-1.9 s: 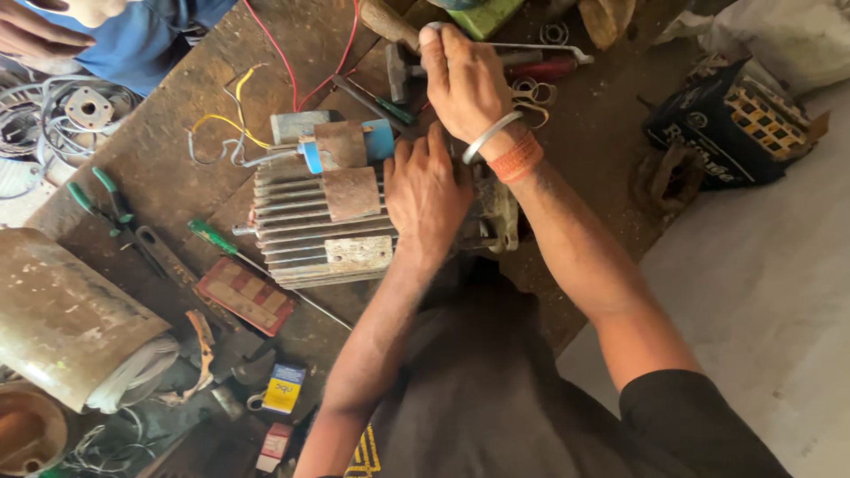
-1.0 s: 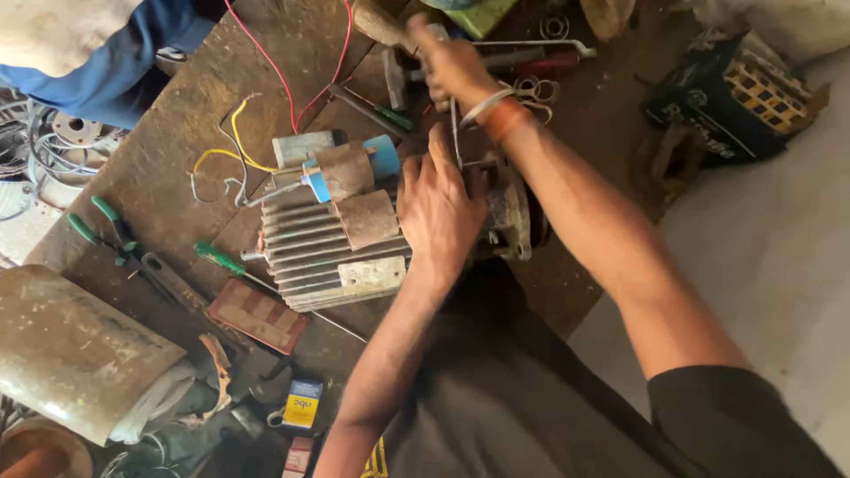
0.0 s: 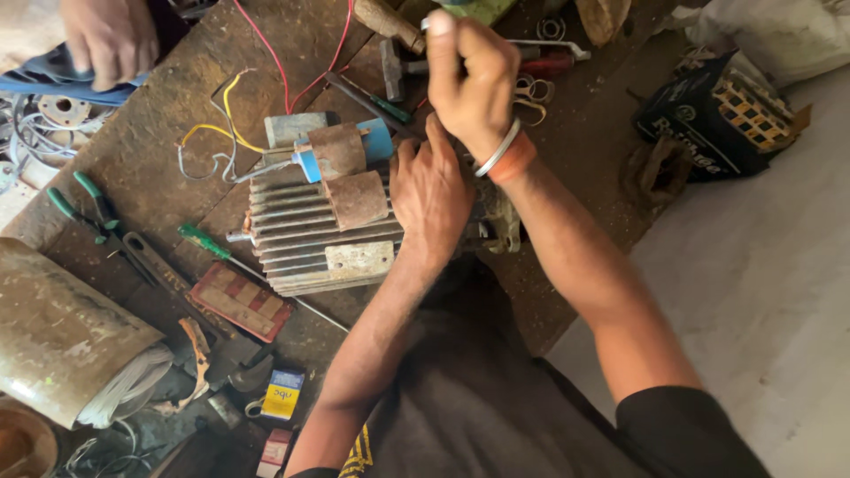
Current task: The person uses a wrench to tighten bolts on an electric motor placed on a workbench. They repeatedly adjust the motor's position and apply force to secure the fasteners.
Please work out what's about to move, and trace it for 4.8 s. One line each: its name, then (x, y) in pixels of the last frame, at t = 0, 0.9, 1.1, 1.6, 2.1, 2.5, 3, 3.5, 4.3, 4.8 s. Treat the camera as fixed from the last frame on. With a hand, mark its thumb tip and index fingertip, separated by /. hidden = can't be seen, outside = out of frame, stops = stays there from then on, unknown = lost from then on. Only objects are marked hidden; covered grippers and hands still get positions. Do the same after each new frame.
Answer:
silver open-end wrench: (445, 73) (466, 115) (463, 113) (456, 107) (450, 101) (480, 90) hidden hidden (453, 100) hidden
left hand: (457, 169)/(429, 112) (466, 158)/(420, 97) (466, 162)/(428, 102) (463, 162)/(435, 112) (458, 164)/(440, 124) (471, 154)/(420, 97) (466, 158)/(426, 101) (459, 155)/(432, 114) (467, 155)/(435, 118) (465, 164)/(430, 112)
right hand: (437, 22)/(446, 54) (497, 13)/(479, 50) (516, 40)/(485, 88) (496, 24)/(478, 84) outside/(434, 34) outside/(486, 40) (523, 43)/(489, 83) (491, 29)/(481, 78) outside/(447, 24) (501, 97)/(485, 131)

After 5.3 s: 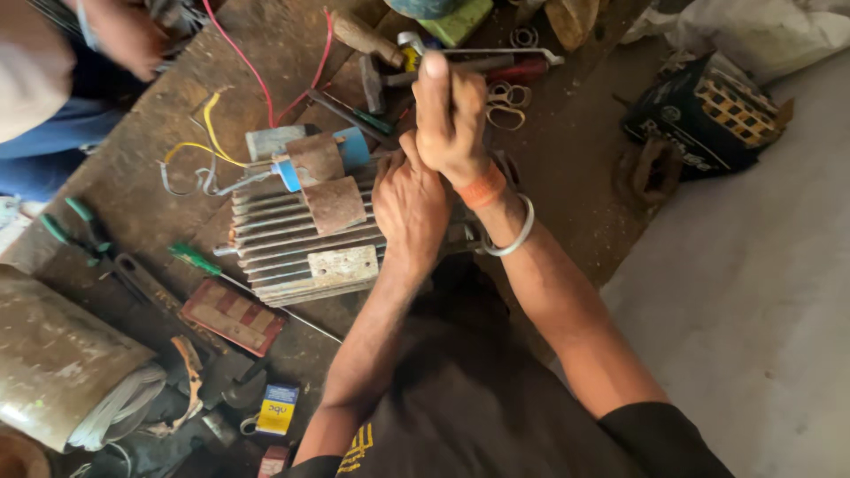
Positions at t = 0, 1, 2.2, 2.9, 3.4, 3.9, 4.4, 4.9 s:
silver open-end wrench: hidden (422, 106) hidden hidden (443, 117) (531, 131) (487, 334) (515, 292)
left hand: (433, 161)/(421, 147) (442, 159)/(409, 129) (442, 163)/(427, 151) (442, 161)/(429, 157) (439, 164)/(430, 155) (470, 190)/(436, 145) (478, 336)/(487, 317) (457, 249)/(464, 233)
right hand: (431, 60)/(431, 100) (415, 10)/(416, 39) (466, 90)/(462, 128) (442, 35)/(447, 78) (435, 27)/(439, 65) (633, 85)/(591, 126) (505, 342)/(494, 319) (493, 293)/(489, 294)

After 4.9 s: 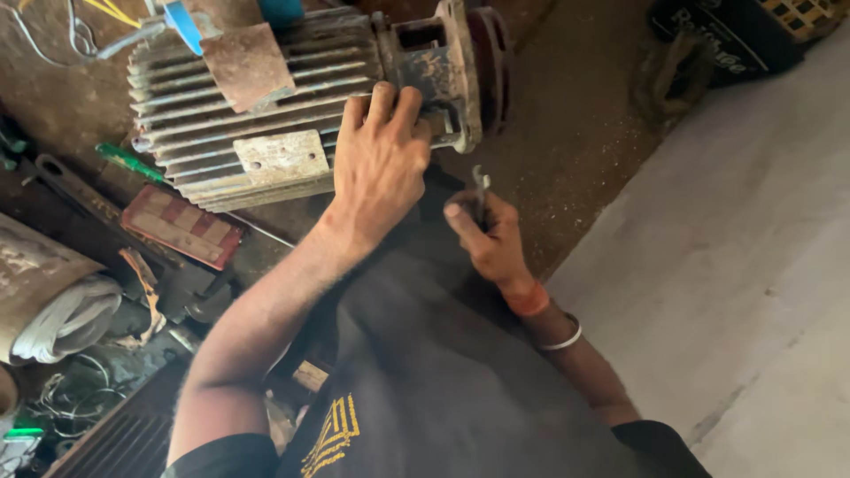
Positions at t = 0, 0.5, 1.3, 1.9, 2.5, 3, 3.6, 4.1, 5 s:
silver open-end wrench: (479, 206) (438, 178) (443, 199) (414, 89) (437, 142) (393, 63) (425, 134) (407, 118) (400, 84)
left hand: (409, 153)/(417, 134) (411, 173)/(412, 105) (404, 220)/(420, 203) (394, 196)/(428, 154) (367, 185)/(417, 124) (360, 184)/(416, 120) stops
right hand: (454, 207)/(450, 208) (430, 176)/(433, 133) (437, 229)/(440, 166) (409, 39)/(405, 31) (444, 137)/(455, 124) (377, 29)/(369, 3) (442, 134)/(422, 117) (394, 96)/(373, 72) (391, 51)/(382, 34)

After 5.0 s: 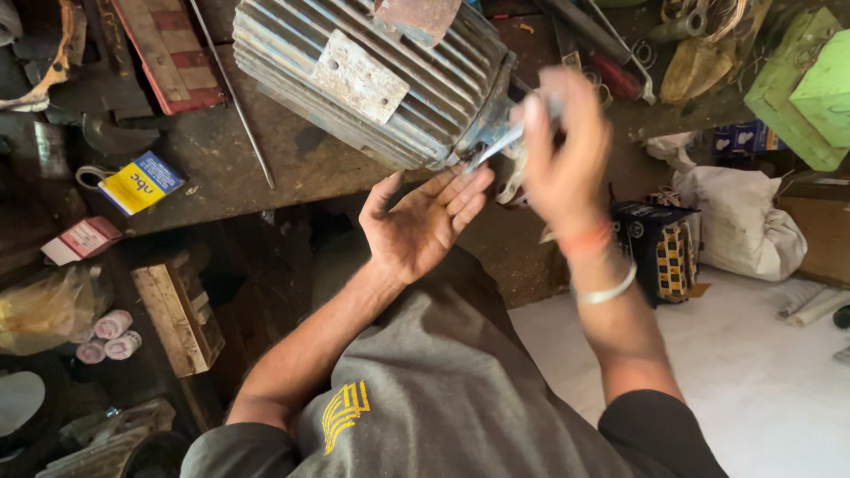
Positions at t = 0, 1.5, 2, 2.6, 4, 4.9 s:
silver open-end wrench: (510, 135) (503, 171) (513, 164) (519, 159) (515, 183) (508, 192)
right hand: (528, 111)/(533, 95) (506, 175)/(522, 173) (538, 151)/(552, 140) (547, 151)/(555, 143) (511, 195)/(522, 197) (504, 193)/(520, 196)

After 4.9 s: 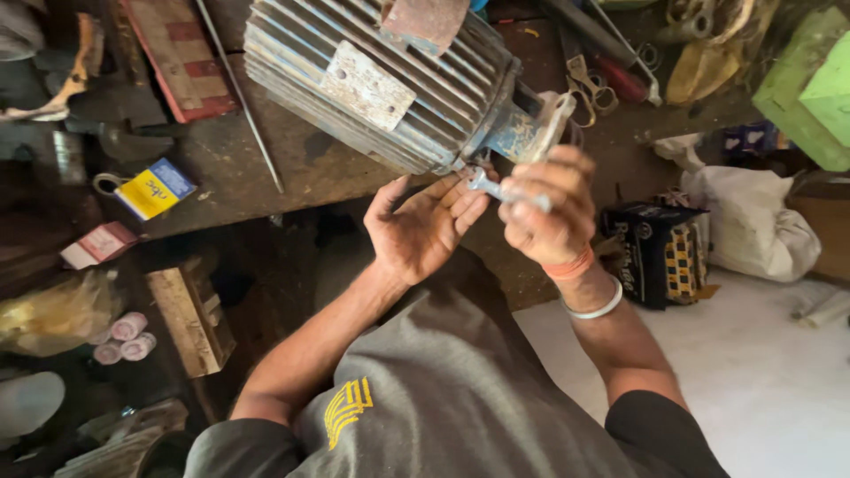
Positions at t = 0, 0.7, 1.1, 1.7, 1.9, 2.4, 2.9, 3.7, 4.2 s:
silver open-end wrench: (507, 193) (519, 162) (508, 194) (514, 163) (506, 166) (503, 172) (516, 169) (514, 171) (498, 202)
right hand: (503, 194)/(519, 197) (541, 152)/(552, 148) (499, 204)/(519, 208) (536, 159)/(545, 155) (514, 145)/(521, 148) (506, 176)/(519, 176) (530, 167)/(544, 161) (523, 166)/(532, 172) (478, 227)/(487, 240)

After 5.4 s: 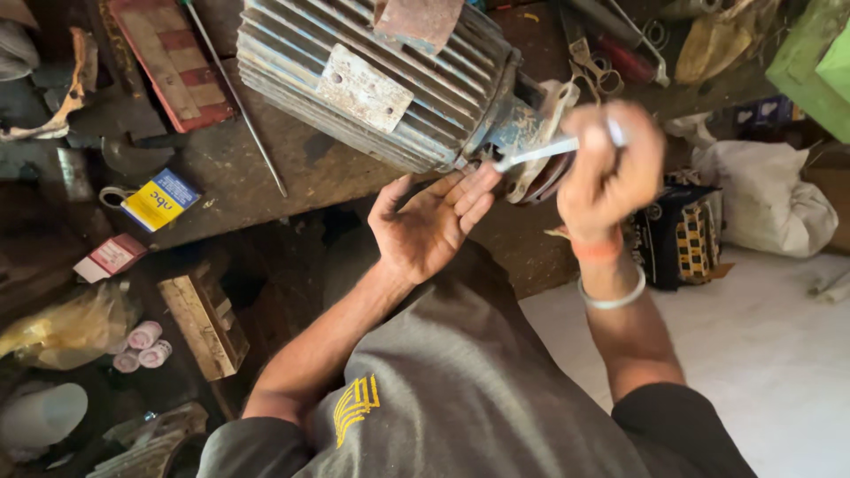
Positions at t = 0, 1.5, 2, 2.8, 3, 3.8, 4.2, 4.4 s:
silver open-end wrench: (558, 147) (518, 186) (522, 127) (512, 188) (524, 134) (525, 127) (512, 188) (512, 174)
right hand: (582, 124)/(590, 105) (516, 192)/(536, 191) (550, 91)/(557, 76) (511, 184)/(521, 189) (547, 101)/(552, 87) (567, 85)/(575, 71) (513, 188)/(525, 195) (506, 178)/(523, 182)

